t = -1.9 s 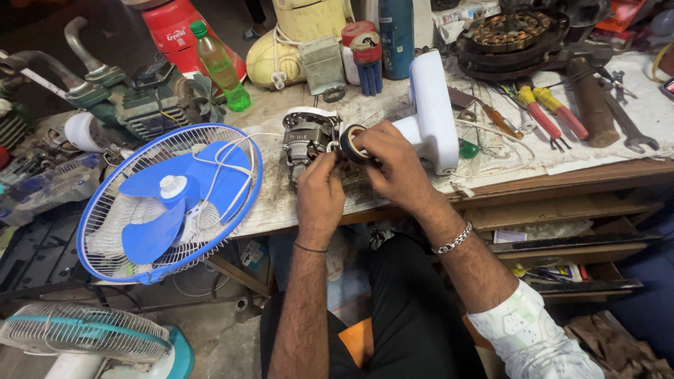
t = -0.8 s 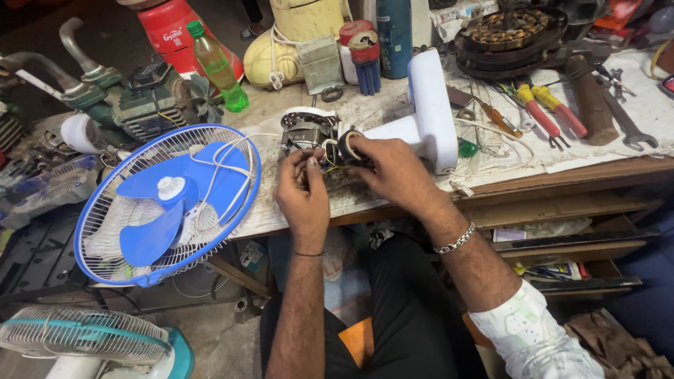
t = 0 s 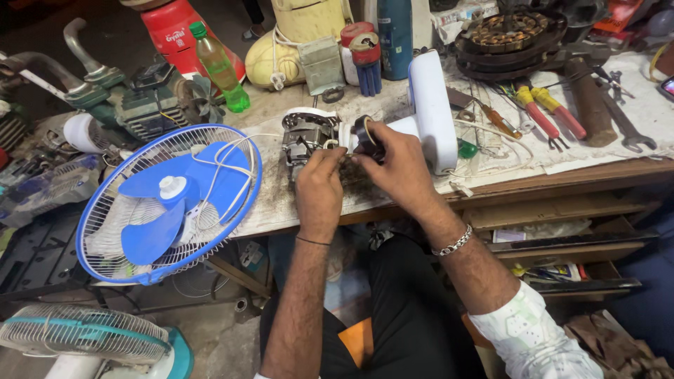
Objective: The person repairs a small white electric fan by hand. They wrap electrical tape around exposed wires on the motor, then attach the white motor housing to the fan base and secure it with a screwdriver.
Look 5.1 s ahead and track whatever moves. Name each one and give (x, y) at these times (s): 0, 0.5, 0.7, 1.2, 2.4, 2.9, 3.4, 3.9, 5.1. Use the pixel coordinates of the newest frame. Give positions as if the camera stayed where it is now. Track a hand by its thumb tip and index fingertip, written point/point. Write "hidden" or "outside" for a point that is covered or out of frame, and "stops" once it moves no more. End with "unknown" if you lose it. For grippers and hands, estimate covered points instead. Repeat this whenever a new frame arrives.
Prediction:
black electrical tape roll: (365, 136) (337, 175) (332, 187) (333, 188) (362, 164) (359, 165) (355, 149) (350, 143) (340, 288)
left hand: (335, 165)/(342, 148) (318, 146)/(323, 139) (317, 145)/(321, 136) (313, 146)/(318, 139) (342, 154)/(343, 142) (345, 161)/(348, 148) (357, 164)/(351, 150) (344, 166)/(346, 154) (334, 172)/(331, 163)
right hand: (355, 158)/(362, 129) (353, 183)/(344, 182) (346, 196)/(340, 186) (348, 190)/(345, 177) (374, 161)/(372, 148) (366, 156)/(363, 147) (361, 152)/(363, 144) (353, 145)/(349, 137) (341, 260)/(328, 253)

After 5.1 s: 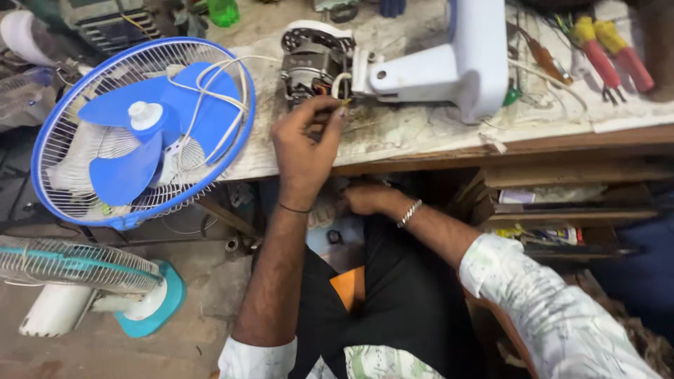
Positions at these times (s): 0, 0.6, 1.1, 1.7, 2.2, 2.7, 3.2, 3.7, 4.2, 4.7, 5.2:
black electrical tape roll: (335, 237) hidden hidden hidden (335, 177) (370, 114) (388, 91) (400, 75) (403, 75) (370, 76) (369, 84)
left hand: (342, 111)/(339, 99) (195, 330)/(172, 322) unknown
right hand: (339, 208)/(325, 200) (330, 250)/(330, 249) unknown

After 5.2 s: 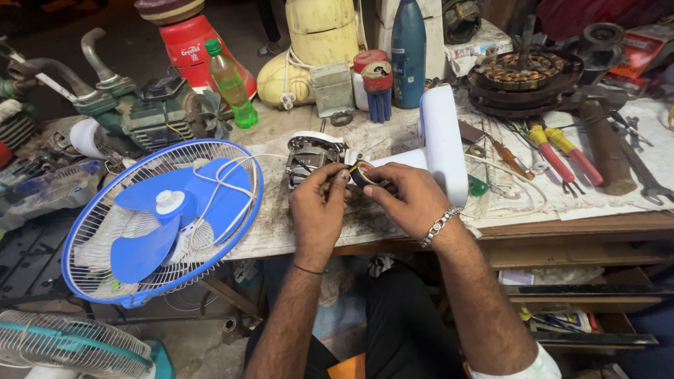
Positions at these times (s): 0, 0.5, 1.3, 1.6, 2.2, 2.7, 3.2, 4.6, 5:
black electrical tape roll: (361, 175) (361, 189) (360, 171) (357, 178) (357, 174) (352, 174) (359, 176) (360, 160) (362, 182)
right hand: (367, 191)/(369, 176) (364, 194)/(370, 192) (367, 197)/(368, 173) (366, 184)/(362, 186) (362, 196)/(364, 174) (376, 173)/(355, 161) (364, 197)/(365, 177) (371, 187)/(364, 166) (365, 201)/(370, 183)

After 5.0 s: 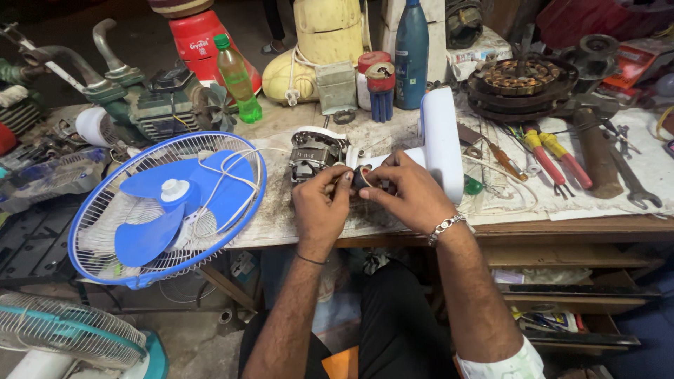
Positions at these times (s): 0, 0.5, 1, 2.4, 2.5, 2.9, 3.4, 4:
black electrical tape roll: (362, 179) (360, 155) (369, 169) (378, 170) (373, 171) (377, 178) (382, 179) (380, 193)
left hand: (349, 175)/(349, 170) (353, 178)/(354, 172) (352, 169)/(353, 162) (350, 160)/(355, 160) (351, 165)/(354, 166) (355, 168)/(356, 169) (352, 181)/(352, 179) (349, 184)/(349, 180)
right hand: (364, 197)/(369, 180) (365, 183)/(360, 155) (364, 189)/(368, 165) (375, 168)/(369, 155) (368, 173)/(364, 158) (370, 178)/(370, 164) (368, 181)/(369, 166) (363, 175)/(363, 187)

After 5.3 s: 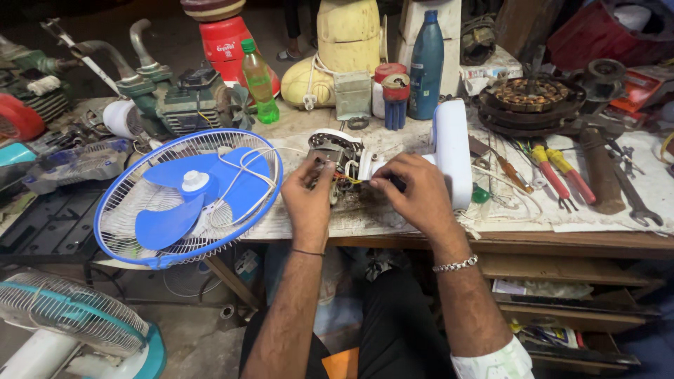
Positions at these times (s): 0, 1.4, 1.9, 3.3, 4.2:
left hand: (334, 161)/(325, 151) (363, 185)/(364, 173) (359, 184)/(364, 176) (359, 187)/(365, 180) (370, 193)/(360, 171)

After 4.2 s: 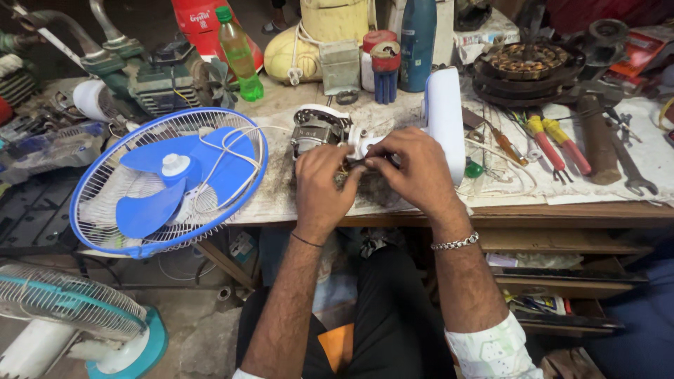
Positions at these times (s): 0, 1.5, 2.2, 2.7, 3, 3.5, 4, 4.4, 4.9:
black electrical tape roll: (390, 161) (505, 121) (492, 131) (482, 139) (475, 144) hidden hidden hidden hidden
white vented motor housing: (94, 100) (94, 100) (94, 100) (94, 100) (94, 100) (88, 90) (93, 94) (45, 59) (40, 145)
left hand: (361, 171)/(350, 148) (300, 146)/(299, 132) (307, 143)/(294, 132) (312, 136)/(292, 124) (246, 118)/(236, 122) (115, 101)/(105, 104) (109, 102)/(92, 103) (27, 63)/(15, 79) outside/(12, 179)
right hand: (369, 164)/(374, 154) (482, 105)/(488, 105) (420, 149)/(473, 99) (425, 150)/(471, 102) (401, 143)/(422, 121) (380, 179)/(382, 160) (413, 197)/(415, 181) (403, 198)/(408, 176) (397, 173)/(400, 160)

